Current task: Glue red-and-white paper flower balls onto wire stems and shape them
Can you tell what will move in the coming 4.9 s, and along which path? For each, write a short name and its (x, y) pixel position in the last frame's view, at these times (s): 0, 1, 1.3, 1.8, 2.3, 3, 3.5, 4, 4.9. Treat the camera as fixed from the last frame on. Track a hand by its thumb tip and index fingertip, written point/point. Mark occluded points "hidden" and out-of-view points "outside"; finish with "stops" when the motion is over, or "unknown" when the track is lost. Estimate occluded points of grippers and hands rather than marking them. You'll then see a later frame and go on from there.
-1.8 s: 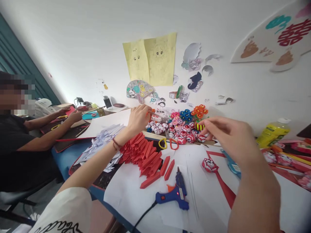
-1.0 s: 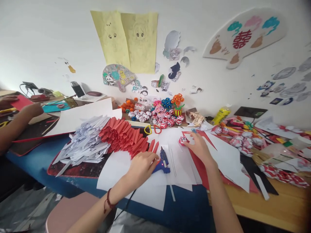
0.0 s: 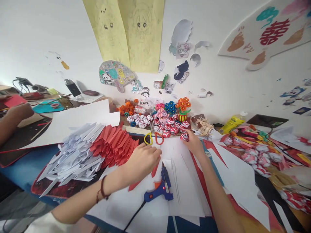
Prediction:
red-and-white paper flower ball: (185, 137) (182, 129) (186, 125) (193, 122) (195, 120) (180, 126) (174, 147) (172, 161) (178, 166)
left hand: (159, 156)/(156, 159) (167, 126)/(165, 122) (169, 127)/(168, 123) (167, 126)/(166, 122) (181, 126)/(182, 122) (175, 120)/(188, 105) (168, 151)/(177, 127) (162, 168)/(169, 143) (175, 177)/(175, 155)
right hand: (184, 139)/(185, 130) (180, 131)/(179, 125) (187, 126)/(187, 121) (193, 124)/(195, 119) (195, 123)/(198, 118) (183, 126)/(185, 121) (182, 152)/(172, 134) (172, 174)/(178, 149) (179, 177)/(179, 154)

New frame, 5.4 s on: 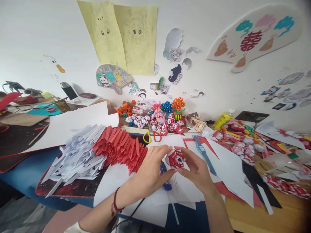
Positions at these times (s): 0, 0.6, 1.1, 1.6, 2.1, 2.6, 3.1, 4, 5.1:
red-and-white paper flower ball: (175, 159) (179, 143) (177, 129) (177, 128) hidden hidden hidden hidden hidden
left hand: (172, 168)/(172, 149) (164, 158)/(163, 141) (156, 153)/(159, 149) (148, 154)/(155, 154) (151, 152)/(158, 153) (153, 152)/(158, 156) (152, 149)/(154, 154) (167, 151)/(161, 139) (165, 154)/(164, 141)
right hand: (176, 167)/(176, 148) (177, 147)/(181, 137) (175, 132)/(177, 127) (180, 130)/(178, 124) (173, 122)/(174, 118) (173, 117)/(172, 112) (171, 118)/(170, 115) (170, 138)/(161, 139) (170, 157)/(171, 143)

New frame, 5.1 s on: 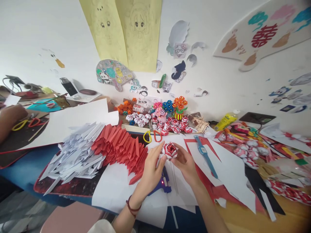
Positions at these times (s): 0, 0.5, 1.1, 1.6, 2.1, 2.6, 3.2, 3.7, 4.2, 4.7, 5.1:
red-and-white paper flower ball: (170, 150) (170, 144) (170, 122) hidden hidden hidden hidden hidden hidden hidden hidden
left hand: (166, 156)/(165, 142) (159, 149)/(161, 137) (149, 147)/(154, 144) (149, 146)/(155, 143) (150, 146)/(156, 145) (151, 146)/(157, 145) (153, 147)/(160, 147) stops
right hand: (171, 159)/(172, 144) (169, 148)/(171, 137) (170, 124)/(167, 119) (160, 127)/(161, 124) (160, 127)/(160, 123) (160, 127)/(161, 124) (161, 126)/(161, 124) (158, 129)/(158, 125) (160, 127)/(160, 125) (162, 129)/(158, 124) (159, 128)/(159, 126)

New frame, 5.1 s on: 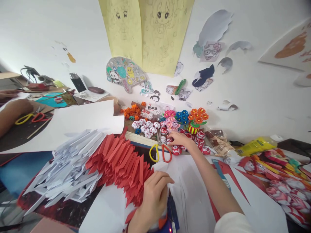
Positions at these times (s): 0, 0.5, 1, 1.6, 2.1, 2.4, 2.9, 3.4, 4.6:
red-and-white paper flower ball: (171, 139) (171, 138) (172, 141) (175, 148) (174, 196) (181, 212) (185, 212) (200, 202) outside
blue hot glue gun: (171, 217) (171, 217) (171, 217) (171, 217) (171, 217) (171, 217) (171, 217) (171, 217) (164, 228)
left hand: (164, 182)/(174, 185) (164, 183)/(174, 184) (165, 183)/(175, 185) (168, 177)/(166, 162) (165, 196)/(179, 195) (172, 213)/(184, 202) (175, 220)/(179, 196) outside/(161, 221) outside/(162, 222)

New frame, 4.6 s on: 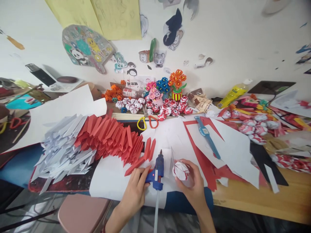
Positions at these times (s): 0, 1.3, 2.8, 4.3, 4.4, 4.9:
red-and-white paper flower ball: (181, 171) (169, 164) stops
blue hot glue gun: (157, 173) (144, 178) (144, 182) (139, 180) stops
thin wire stem: hidden hidden (178, 155) (207, 169) (209, 168) (223, 164)
left hand: (146, 182)/(151, 166) (134, 187)/(141, 175) (137, 192)/(141, 176) (132, 197)/(140, 182) stops
right hand: (176, 176)/(181, 162) (165, 169)/(170, 157) (178, 157)/(177, 160) (205, 171)/(205, 163) (204, 169)/(207, 163) (214, 166)/(210, 164)

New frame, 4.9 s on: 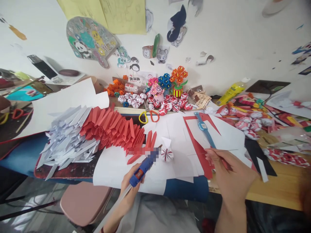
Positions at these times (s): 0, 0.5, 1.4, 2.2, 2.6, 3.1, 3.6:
blue hot glue gun: (143, 168) (143, 169) (149, 165) (147, 168) (147, 169) (148, 169) (152, 173)
thin wire stem: (219, 150) (216, 153) (174, 175) (174, 176) (174, 176) (174, 177) (173, 179)
left hand: (138, 179)/(141, 169) (138, 178)/(140, 170) (143, 171)/(146, 169) (142, 175)/(144, 171) (141, 175)/(144, 170) (142, 175)/(145, 169) (143, 178)/(148, 171)
right hand: (211, 151)/(208, 151) (193, 155)/(191, 155) (166, 159)/(172, 146) stops

